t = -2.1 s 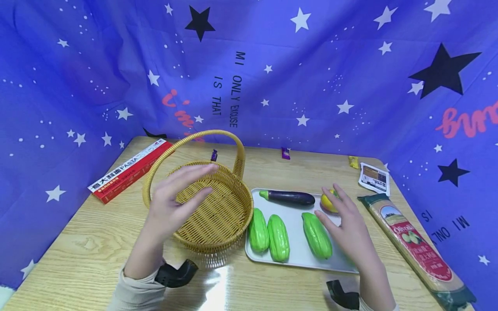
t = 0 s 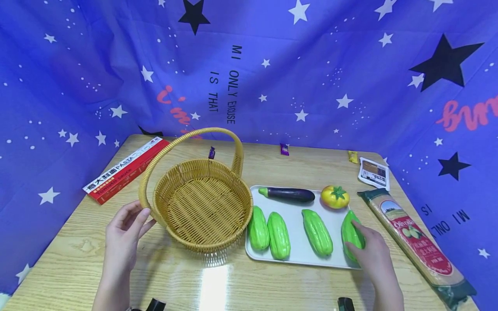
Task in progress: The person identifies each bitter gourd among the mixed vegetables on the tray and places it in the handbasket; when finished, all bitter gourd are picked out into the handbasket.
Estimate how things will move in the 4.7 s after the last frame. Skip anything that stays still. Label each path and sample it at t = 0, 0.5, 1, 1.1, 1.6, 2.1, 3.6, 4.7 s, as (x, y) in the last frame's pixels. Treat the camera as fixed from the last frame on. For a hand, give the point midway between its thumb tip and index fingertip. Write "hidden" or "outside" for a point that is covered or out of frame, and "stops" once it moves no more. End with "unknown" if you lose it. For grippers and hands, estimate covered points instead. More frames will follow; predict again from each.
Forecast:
green bitter gourd: (352, 236) (353, 235) (355, 220) (353, 216) (331, 190) (275, 175) (204, 214) (218, 232)
right hand: (355, 229) (357, 229) (359, 216) (358, 213) (336, 186) (285, 174) (214, 207) (222, 221)

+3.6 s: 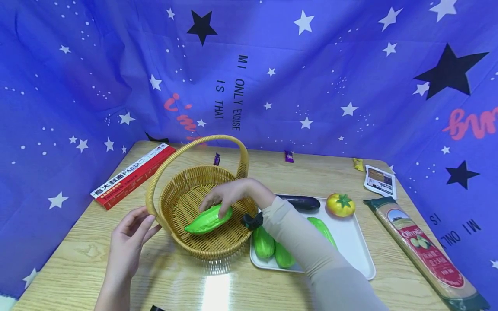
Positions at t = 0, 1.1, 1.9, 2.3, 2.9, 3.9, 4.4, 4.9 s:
green bitter gourd: (209, 220) (223, 238) stops
right hand: (219, 213) (227, 228) (229, 179) (265, 166) (328, 180) (342, 231) (334, 239) (338, 232)

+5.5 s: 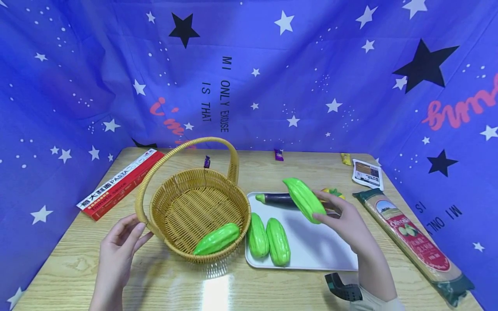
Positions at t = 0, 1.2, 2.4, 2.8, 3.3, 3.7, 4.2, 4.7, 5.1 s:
green bitter gourd: (305, 200) (241, 189) (203, 194) (200, 204) (208, 219) (209, 224) stops
right hand: (318, 200) (257, 186) (220, 188) (215, 196) (219, 211) (221, 215) (214, 198) (229, 166) (267, 157)

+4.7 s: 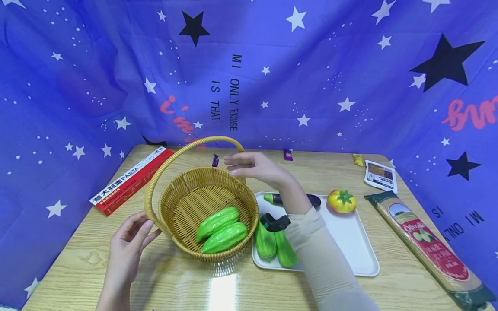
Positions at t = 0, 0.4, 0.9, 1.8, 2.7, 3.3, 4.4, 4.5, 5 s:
green bitter gourd: (286, 246) (286, 246) (286, 246) (286, 246) (286, 241) (294, 222) (260, 193) (255, 192) (229, 187)
right hand: (238, 166) (276, 156) (315, 186) (296, 227) (293, 232) (303, 215) (271, 190) (266, 188) (242, 184)

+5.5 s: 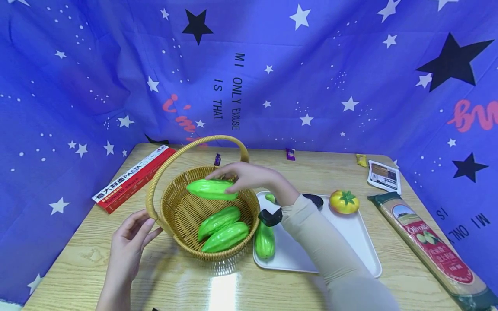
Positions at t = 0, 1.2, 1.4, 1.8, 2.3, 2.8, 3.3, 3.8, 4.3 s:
green bitter gourd: (212, 189) (209, 206) stops
right hand: (225, 185) (218, 198) (220, 200) (221, 201) (216, 194) (213, 187) (213, 174) (230, 175) (266, 176)

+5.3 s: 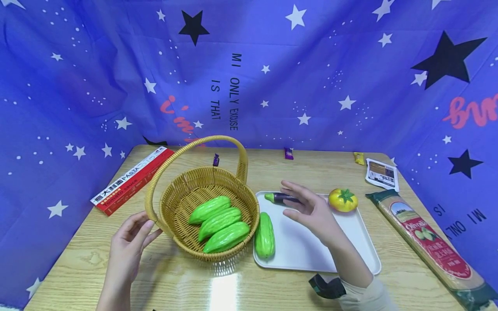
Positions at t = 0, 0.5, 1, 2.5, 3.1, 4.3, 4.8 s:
green bitter gourd: (265, 235) (265, 235) (265, 235) (268, 235) (273, 228) (290, 205) (273, 189)
right hand: (290, 195) (288, 212) (277, 225) (274, 231) (283, 224) (304, 203) (290, 189)

